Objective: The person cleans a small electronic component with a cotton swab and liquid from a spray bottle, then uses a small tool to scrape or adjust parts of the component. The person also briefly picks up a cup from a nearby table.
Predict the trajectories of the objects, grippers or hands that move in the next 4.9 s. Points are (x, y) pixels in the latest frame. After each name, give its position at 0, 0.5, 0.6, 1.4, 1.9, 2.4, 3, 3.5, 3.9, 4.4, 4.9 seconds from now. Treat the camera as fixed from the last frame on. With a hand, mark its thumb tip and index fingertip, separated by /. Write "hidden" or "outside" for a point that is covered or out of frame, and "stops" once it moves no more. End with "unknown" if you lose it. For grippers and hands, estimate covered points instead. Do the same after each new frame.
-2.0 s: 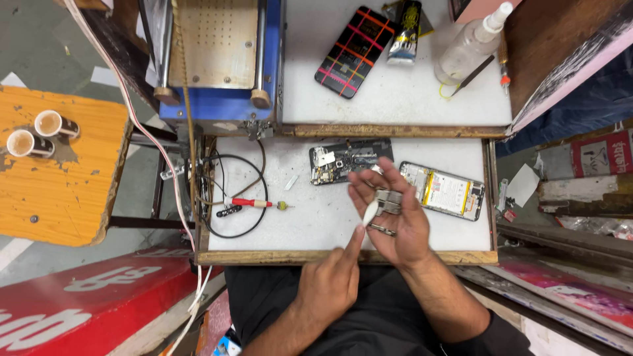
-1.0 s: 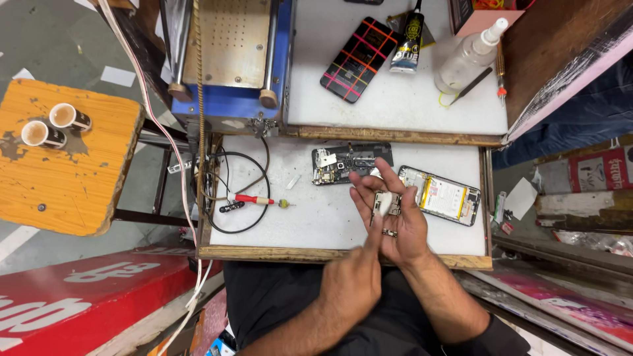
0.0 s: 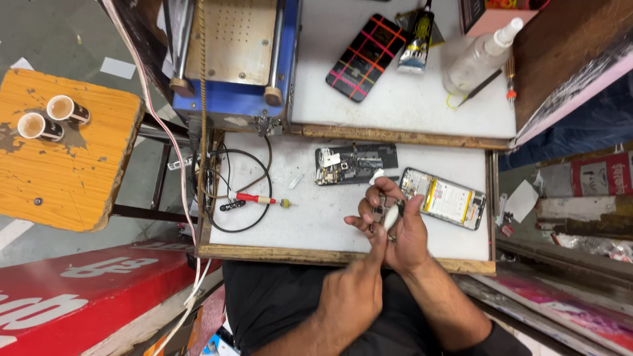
white toothbrush: (380, 235) (383, 244) (377, 245) (348, 195) (363, 234) (371, 229) (380, 233) (379, 230) (373, 223) (383, 243) (379, 245)
small phone circuit board: (389, 209) (393, 206) (392, 208) (370, 218) (390, 220) (402, 216) (391, 209) (390, 210) (397, 218) (400, 213) (401, 214)
left hand: (378, 262)/(380, 223) (379, 277)/(384, 234) (370, 272)/(370, 235) (341, 214)/(336, 192) (344, 260)/(360, 228) (357, 261)/(376, 230) (354, 252)/(377, 223) (354, 250)/(379, 221) (358, 251)/(373, 220) (364, 260)/(380, 229) (353, 261)/(373, 234)
right hand: (425, 193)/(377, 181) (431, 188)/(383, 174) (431, 187)/(385, 174) (408, 188)/(364, 178) (417, 182)/(387, 181) (445, 180)/(400, 176) (438, 176)/(394, 169) (439, 178)/(393, 172) (439, 182)/(396, 175) (443, 181)/(403, 170) (446, 183)/(410, 172)

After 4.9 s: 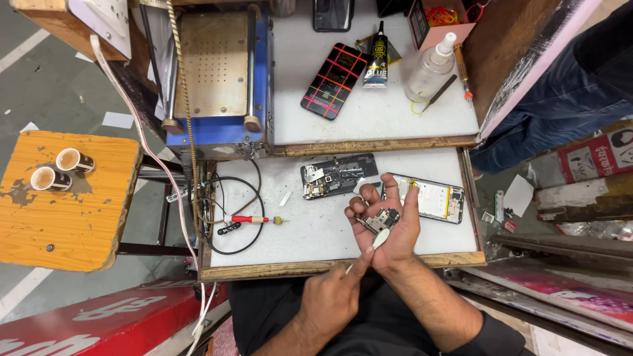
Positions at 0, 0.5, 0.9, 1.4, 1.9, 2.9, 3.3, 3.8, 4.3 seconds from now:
white toothbrush: (368, 253) (364, 254) (344, 235) (349, 225) (348, 231) (247, 190) stops
small phone circuit board: (381, 221) (383, 223) (382, 226) (378, 230) (378, 231) (351, 229) (346, 226) stops
left hand: (348, 273)/(361, 244) (346, 273)/(358, 241) (339, 258)/(346, 227) (340, 261)/(348, 224) (340, 258)/(349, 223) (333, 233)/(343, 233) (334, 237)/(336, 247) (289, 203)/(279, 196) (288, 207)/(284, 191)
right hand: (418, 187)/(384, 181) (419, 188)/(385, 179) (421, 194)/(382, 177) (414, 194)/(372, 186) (408, 193)/(369, 187) (366, 205)/(345, 195) (355, 221)/(345, 203) (360, 218)/(357, 202) (344, 237)/(352, 211)

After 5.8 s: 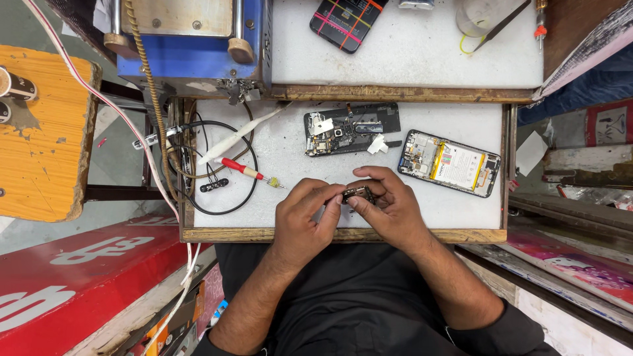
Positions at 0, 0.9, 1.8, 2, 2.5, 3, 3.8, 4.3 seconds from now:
right hand: (354, 201)/(357, 173) (352, 202)/(355, 174) (355, 203)/(359, 177) (356, 203)/(360, 181) (353, 204)/(357, 185) (354, 203)/(357, 187) (355, 205)/(357, 190) (366, 203)/(365, 189)

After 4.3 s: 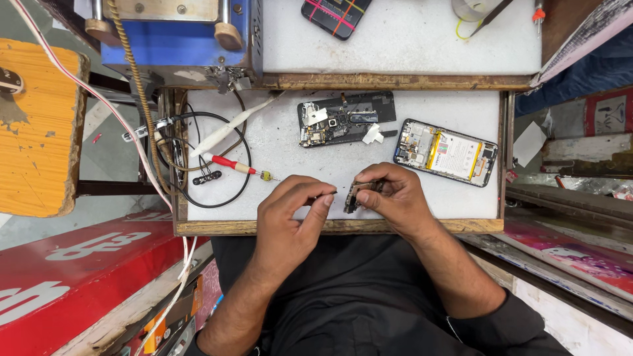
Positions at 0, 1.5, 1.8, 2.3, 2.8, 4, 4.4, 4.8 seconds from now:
small phone circuit board: (360, 193) (364, 193) (365, 193) (367, 196) (363, 194) (358, 190) (355, 178) (353, 174)
left hand: (329, 197)/(331, 187) (343, 195)/(342, 185) (345, 198)/(344, 190) (350, 203)/(349, 196) (343, 197)/(341, 188) (336, 199)/(338, 179) (309, 203)/(309, 196) (326, 207)/(322, 191)
right hand: (362, 196)/(360, 182) (358, 201)/(357, 185) (362, 199)/(360, 186) (369, 202)/(365, 189) (357, 202)/(356, 187) (362, 189)/(358, 174) (377, 171)/(360, 155) (376, 171)/(362, 151)

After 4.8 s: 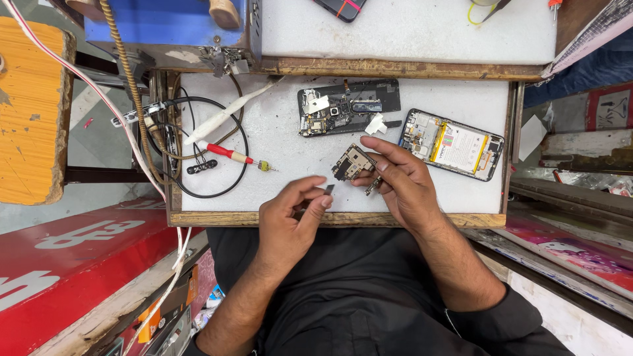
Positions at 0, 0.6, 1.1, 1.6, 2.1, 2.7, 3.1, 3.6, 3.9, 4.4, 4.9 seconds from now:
small phone circuit board: (355, 165) (352, 171) (372, 162) (348, 182) (344, 181) (359, 182) (362, 182) (358, 169) stops
small flat metal blade: (329, 189) (336, 183) (321, 183) (318, 189) (324, 192) (333, 196) (343, 189) hidden hidden hidden hidden
left hand: (327, 199)/(323, 182) (337, 184)/(336, 174) (319, 190)/(320, 187) (313, 196)/(317, 190) (323, 197)/(326, 188) (328, 202)/(325, 195) (334, 198)/(333, 186) (332, 185)/(333, 171) (334, 182)/(333, 171) (337, 185)/(336, 176) (343, 178)/(340, 170)
right hand: (380, 162)/(365, 140) (357, 183)/(352, 145) (380, 165)/(385, 151) (362, 189)/(363, 194) (361, 193)/(352, 184) (365, 187)/(367, 175) (365, 187)/(366, 176) (363, 179)/(361, 158) (363, 179)/(360, 154) stops

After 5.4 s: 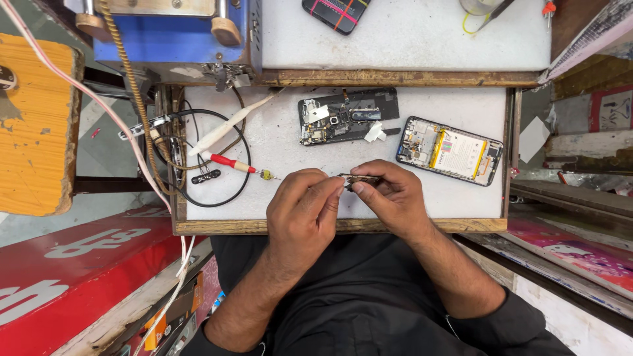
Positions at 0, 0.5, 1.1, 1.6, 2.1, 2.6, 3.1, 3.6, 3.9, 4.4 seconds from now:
left hand: (341, 185)/(339, 177) (340, 184)/(338, 175) (343, 194)/(339, 187) (345, 193)/(351, 181) (346, 194)/(350, 180) (341, 191)/(346, 179) (345, 187)/(347, 180) (355, 188)/(354, 177) (350, 189)/(351, 178) (348, 188)/(351, 177)
right hand: (358, 188)/(356, 172) (358, 188)/(354, 170) (356, 193)/(354, 182) (357, 193)/(353, 185) (355, 192)/(351, 182) (352, 186)/(352, 180) (354, 191)/(357, 185) (356, 191)/(356, 190) stops

